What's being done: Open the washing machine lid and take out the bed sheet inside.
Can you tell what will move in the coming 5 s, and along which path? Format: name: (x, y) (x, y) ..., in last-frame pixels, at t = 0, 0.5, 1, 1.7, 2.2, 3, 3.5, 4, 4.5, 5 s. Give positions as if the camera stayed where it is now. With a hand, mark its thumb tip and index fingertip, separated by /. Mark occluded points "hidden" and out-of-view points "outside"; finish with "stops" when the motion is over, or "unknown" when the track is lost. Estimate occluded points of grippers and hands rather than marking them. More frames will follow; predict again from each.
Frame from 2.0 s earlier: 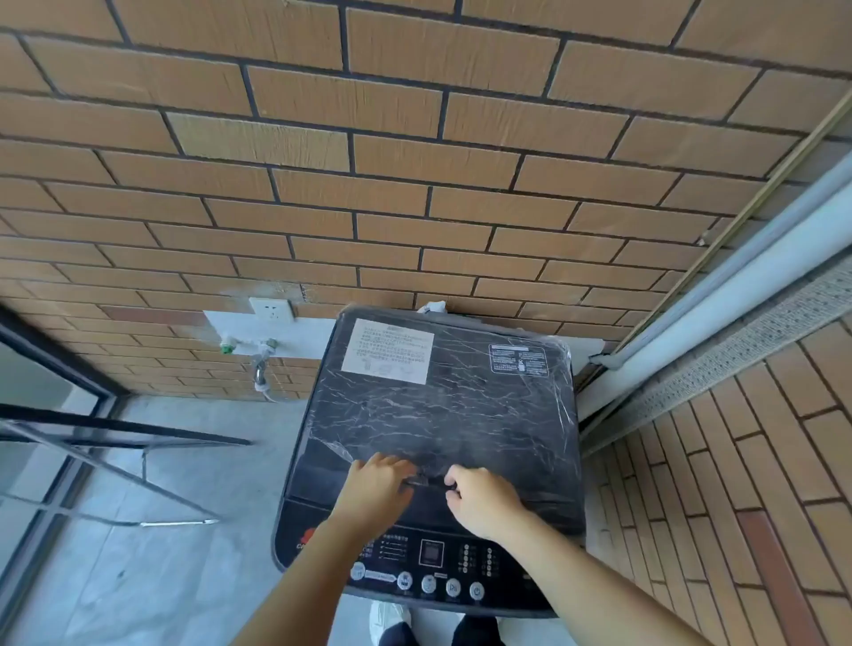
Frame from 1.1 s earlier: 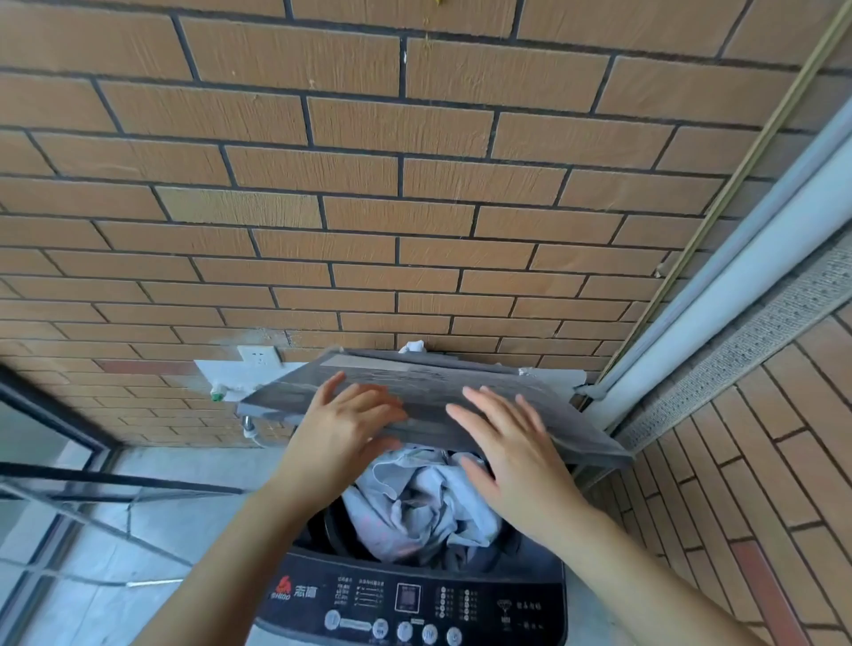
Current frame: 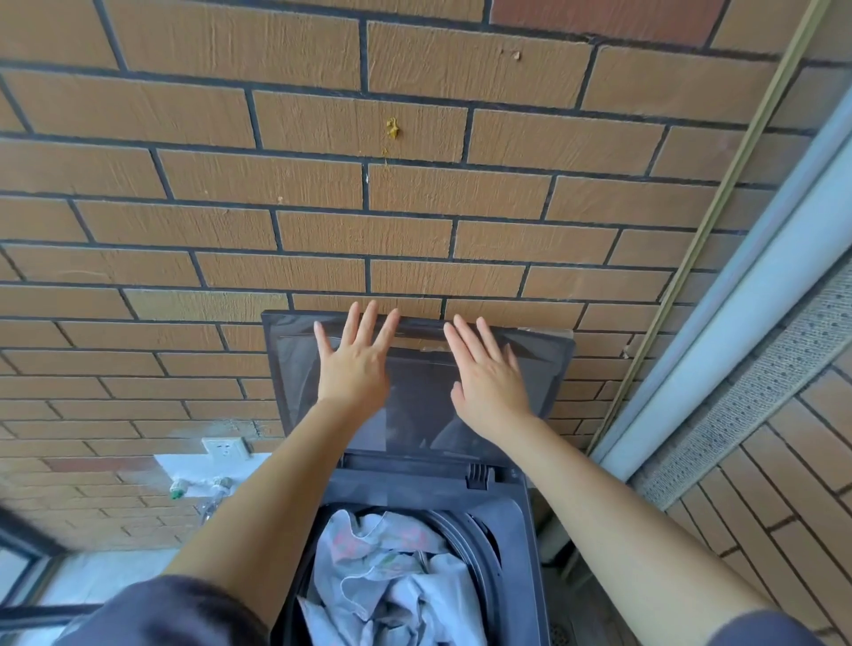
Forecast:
pale floral bed sheet: (393, 583) (393, 583) (393, 583) (387, 603) (384, 582) (392, 537) (396, 542) (383, 583) (381, 560) (365, 577)
left hand: (385, 365)/(392, 303) (370, 380)/(382, 317) (343, 518)/(356, 460) (360, 620)/(377, 558) (367, 562)/(365, 535) (417, 449)/(411, 409) (346, 410)/(326, 413) (393, 441)/(381, 333) (390, 283)/(398, 286) (254, 439)/(223, 369)
right hand: (458, 378)/(450, 321) (465, 396)/(447, 342) (457, 528)/(435, 473) (442, 611)/(407, 574) (432, 556)/(436, 553) (412, 532)/(437, 438) (420, 457)/(436, 428) (401, 365)/(426, 357) (384, 506)/(410, 419) (468, 337)/(457, 312)

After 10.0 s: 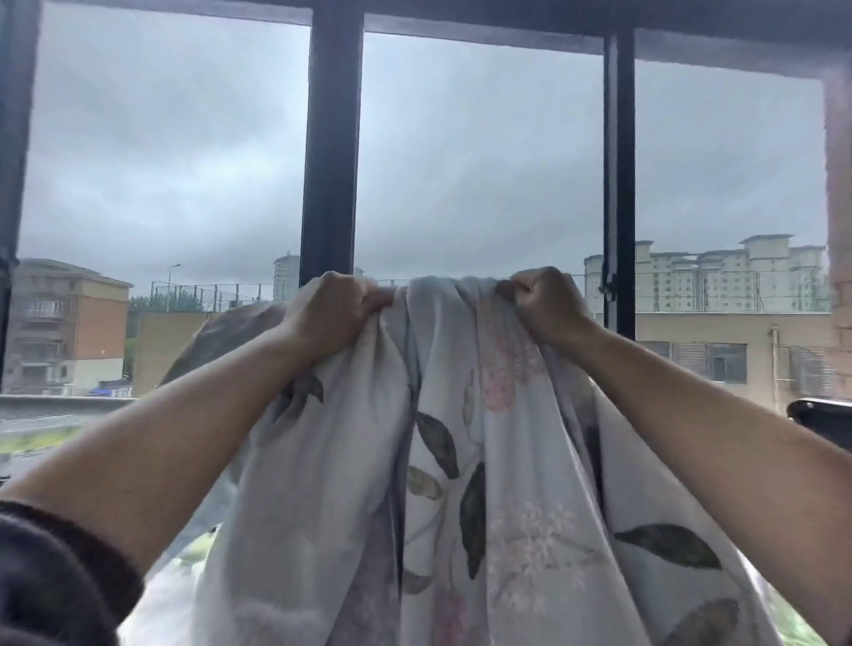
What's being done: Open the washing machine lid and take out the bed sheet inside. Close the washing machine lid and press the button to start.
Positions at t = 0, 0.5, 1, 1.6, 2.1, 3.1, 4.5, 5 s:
pale floral bed sheet: (439, 466) (441, 512) (472, 610) outside stops
left hand: (401, 291)/(381, 314) (403, 393)/(384, 410) (480, 429)/(472, 397) unknown
right hand: (501, 283)/(523, 314) (523, 425)/(520, 429) (584, 443)/(565, 420) unknown

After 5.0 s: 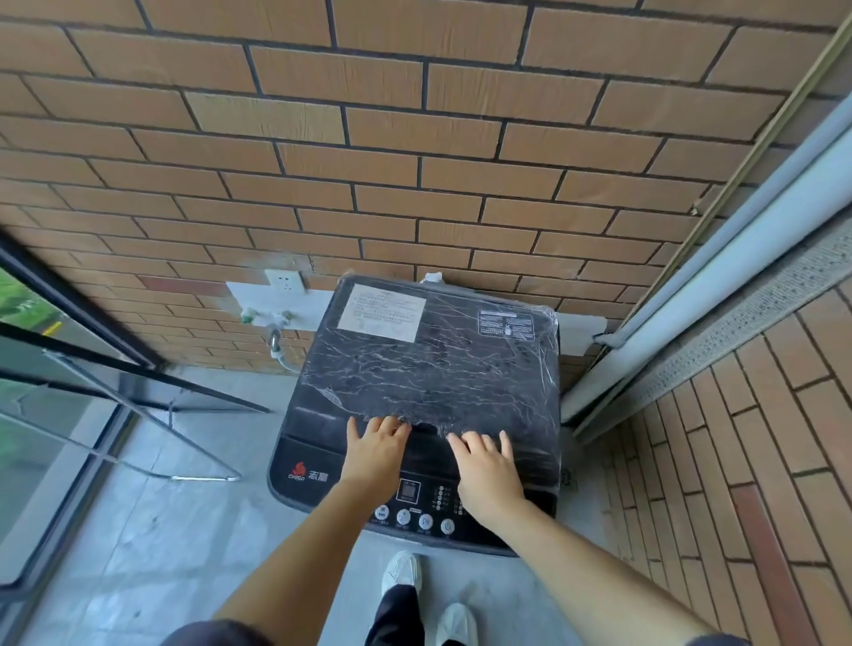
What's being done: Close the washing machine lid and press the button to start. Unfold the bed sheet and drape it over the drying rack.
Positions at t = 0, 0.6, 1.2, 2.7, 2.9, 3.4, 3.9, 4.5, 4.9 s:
dark translucent washing machine lid: (429, 366) (440, 379) (440, 379) hidden hidden hidden hidden hidden hidden
left hand: (384, 458)/(406, 413) (396, 533)/(386, 487) outside unknown
right hand: (467, 476)/(452, 425) (448, 501)/(436, 463) outside unknown

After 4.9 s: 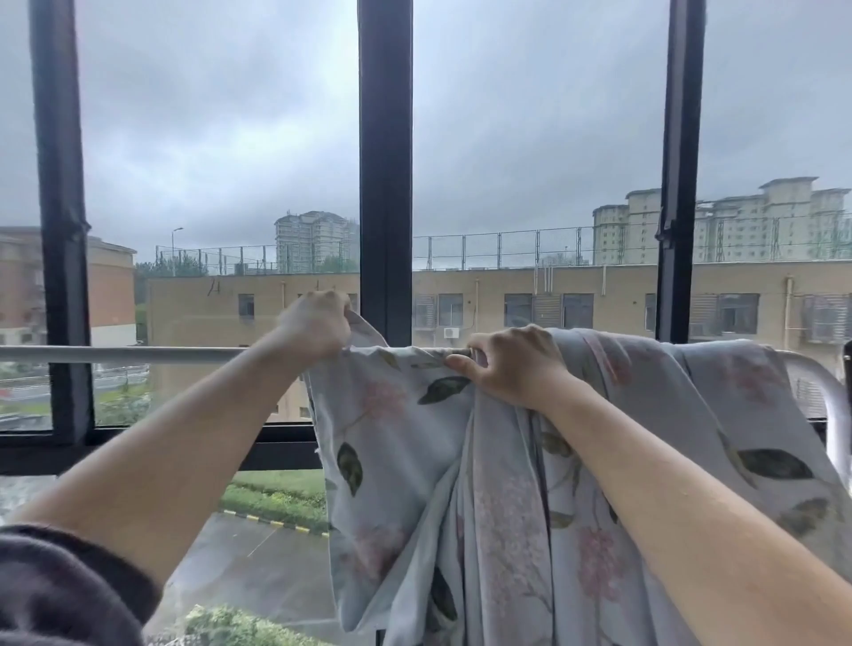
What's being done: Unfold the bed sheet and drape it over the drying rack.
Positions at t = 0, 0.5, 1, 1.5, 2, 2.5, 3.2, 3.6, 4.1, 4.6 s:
pale floral bed sheet: (532, 493) (544, 500) (585, 480) (596, 508) (598, 484) (592, 458) (581, 477) (567, 484) (528, 467) (554, 482)
left hand: (342, 317)/(347, 318) (426, 340)/(399, 370) (415, 333)/(397, 366) (443, 348)/(428, 360) (527, 344)/(507, 360) (520, 277)/(503, 294) (591, 334)/(561, 358) (556, 320)/(536, 356) (465, 312)/(446, 338) (629, 333)/(600, 354)
right hand: (446, 352)/(478, 361) (508, 362)/(514, 350) (653, 286)/(623, 284) (578, 347)/(595, 368) (610, 351)/(587, 324) (655, 276)/(668, 301) (622, 331)/(619, 346) (625, 317)/(623, 333) (670, 303)/(657, 316) (667, 322)/(659, 333)

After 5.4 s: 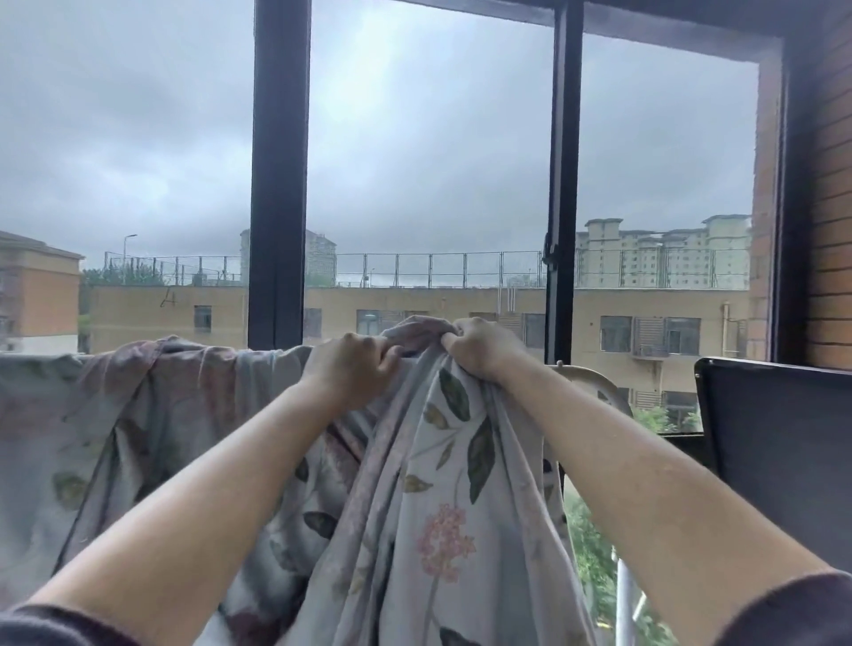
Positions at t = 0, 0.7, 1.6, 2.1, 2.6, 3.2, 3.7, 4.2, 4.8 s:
pale floral bed sheet: (333, 493) (310, 474) (318, 483) (319, 491) (301, 522) (292, 510) (302, 520) (280, 555) (229, 603)
left hand: (393, 339)/(378, 357) (279, 320)/(264, 334) (329, 328)/(340, 333) (281, 316)/(279, 331) (382, 395)/(385, 358) (336, 372)/(334, 369) (362, 377)/(340, 369) (310, 402)/(322, 349) (86, 437)/(37, 456)
right hand: (445, 332)/(447, 343) (467, 329)/(465, 345) (462, 332)/(464, 348) (462, 331)/(462, 349) (453, 359)/(447, 344) (439, 312)/(434, 302) (497, 304)/(492, 311) (406, 384)/(409, 338) (289, 443)/(321, 396)

